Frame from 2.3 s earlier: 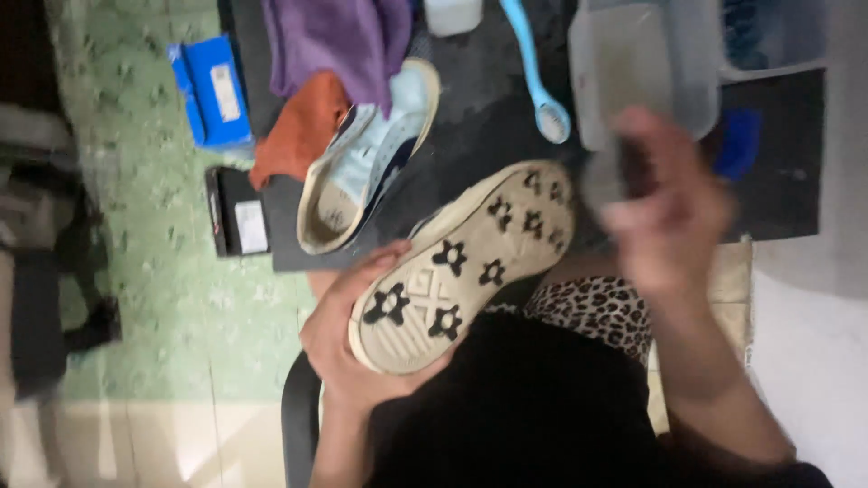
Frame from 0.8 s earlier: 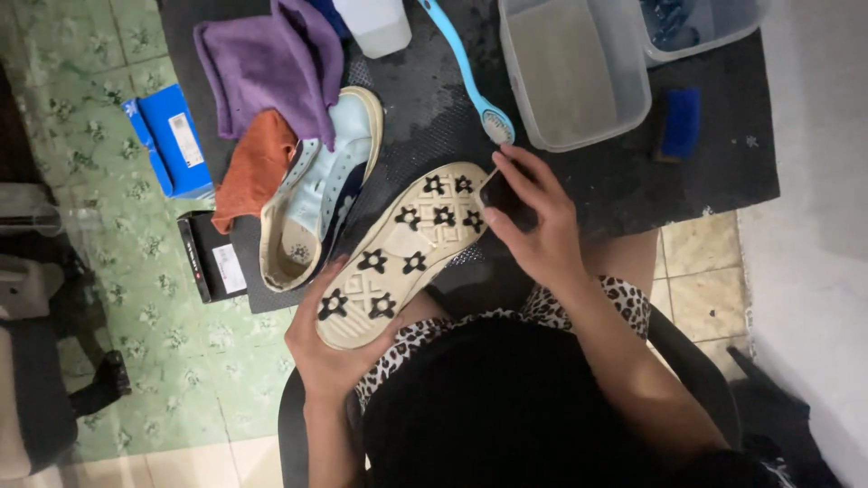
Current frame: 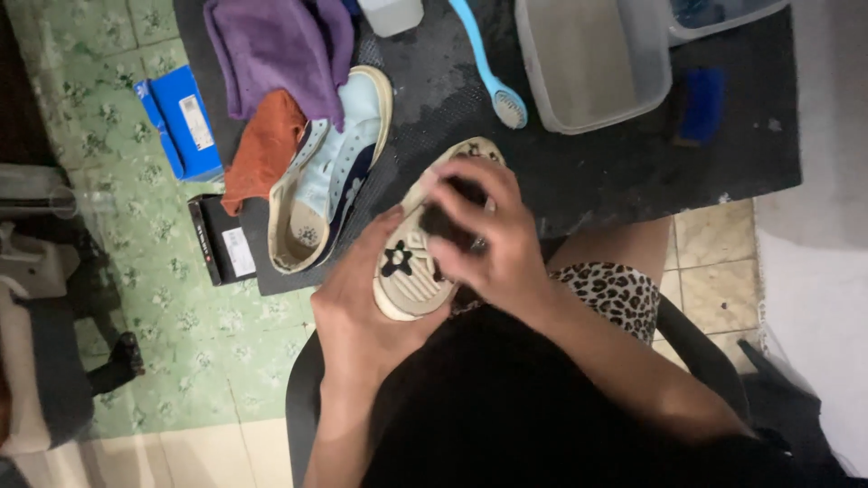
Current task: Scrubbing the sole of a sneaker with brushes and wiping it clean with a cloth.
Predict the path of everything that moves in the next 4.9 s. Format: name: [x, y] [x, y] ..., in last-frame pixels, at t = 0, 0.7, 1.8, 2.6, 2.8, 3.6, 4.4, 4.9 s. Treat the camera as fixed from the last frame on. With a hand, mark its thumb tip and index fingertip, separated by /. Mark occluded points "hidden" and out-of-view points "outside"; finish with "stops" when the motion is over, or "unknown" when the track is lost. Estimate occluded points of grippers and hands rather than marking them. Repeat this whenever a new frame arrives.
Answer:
light blue sneaker with flower-patterned sole: [423, 237] [421, 228] [459, 305] [436, 282] [433, 275] [445, 263] [471, 289] [466, 284]
black scrub brush with white bristles: [454, 217] [474, 207] [522, 334] [449, 307] [447, 305] [472, 257] [696, 209] [706, 221]
left hand: [446, 281]/[395, 219] [440, 289]/[379, 217] [444, 424]/[382, 315] [445, 377]/[388, 284] [443, 361]/[377, 270] [456, 319]/[419, 251] [467, 415]/[381, 321] [450, 411]/[347, 322]
right hand: [430, 235]/[429, 191] [451, 225]/[451, 182] [477, 448]/[473, 370] [424, 403]/[410, 326] [423, 397]/[404, 320] [439, 335]/[423, 250] [798, 167]/[690, 127] [737, 296]/[703, 156]

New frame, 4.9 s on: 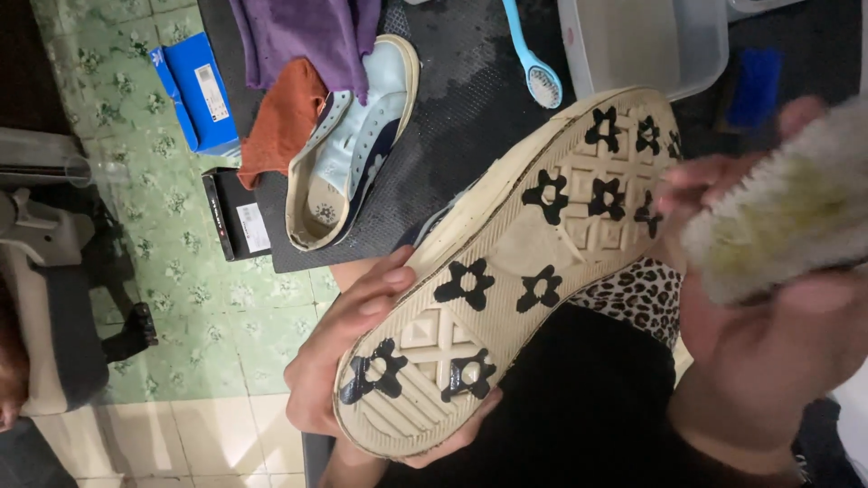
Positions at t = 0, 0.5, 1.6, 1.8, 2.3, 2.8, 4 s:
light blue sneaker with flower-patterned sole: [509, 268] [503, 263] [474, 244] [478, 244] [475, 247] [529, 250] [404, 167]
black scrub brush with white bristles: [784, 210] [549, 327] [504, 297] [515, 299] [513, 298] [796, 292] [642, 220]
left hand: [484, 402]/[380, 303] [483, 397]/[388, 295] [483, 328]/[405, 231] [481, 339]/[402, 233] [483, 336]/[418, 223] [485, 384]/[392, 254] [348, 254]/[397, 238]
right hand: [821, 295]/[782, 137] [526, 349]/[521, 325] [534, 341]/[463, 298] [527, 326]/[478, 304] [526, 318]/[477, 302] outside/[833, 256] [666, 263]/[677, 171]

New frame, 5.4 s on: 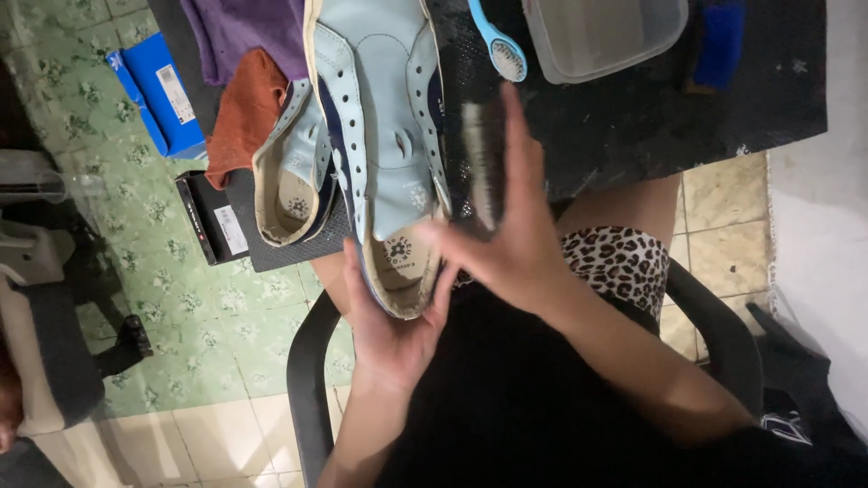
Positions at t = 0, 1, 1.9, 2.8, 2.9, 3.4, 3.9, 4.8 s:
light blue sneaker with flower-patterned sole: [387, 149] [404, 157] [399, 186] [392, 190] [397, 188] [391, 189] [383, 191] [401, 196]
black scrub brush with white bristles: [484, 163] [579, 159] [417, 241] [433, 165] [461, 97] [493, 98] [405, 197] [420, 191]
left hand: [350, 243]/[401, 217] [331, 285]/[333, 224] [423, 259]/[345, 219] [405, 271]/[334, 224] [410, 269]/[335, 221] [395, 275]/[321, 228] [388, 274]/[315, 231] [408, 276]/[341, 229]
right hand: [417, 232]/[512, 93] [561, 206]/[604, 82] [419, 260]/[388, 240] [398, 160]/[383, 167] [450, 119]/[442, 72] [477, 113]/[469, 74] [374, 210]/[382, 182] [428, 213]/[393, 180]

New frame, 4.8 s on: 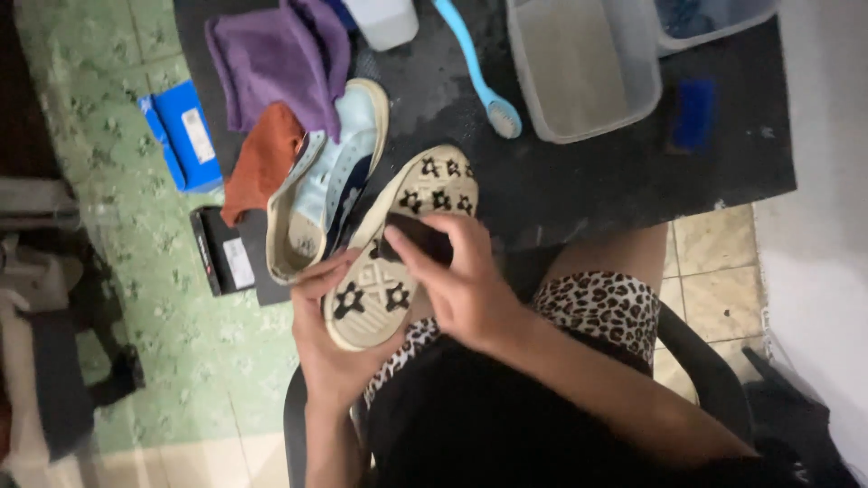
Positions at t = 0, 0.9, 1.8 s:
light blue sneaker with flower-patterned sole: [400, 244] [383, 324] [389, 335]
black scrub brush with white bristles: [418, 240] [596, 236] [567, 235]
left hand: [404, 318]/[343, 274] [189, 463]/[204, 429] [236, 479]/[251, 443]
right hand: [425, 260]/[393, 230] [608, 263]/[608, 163] [583, 243]/[590, 161]

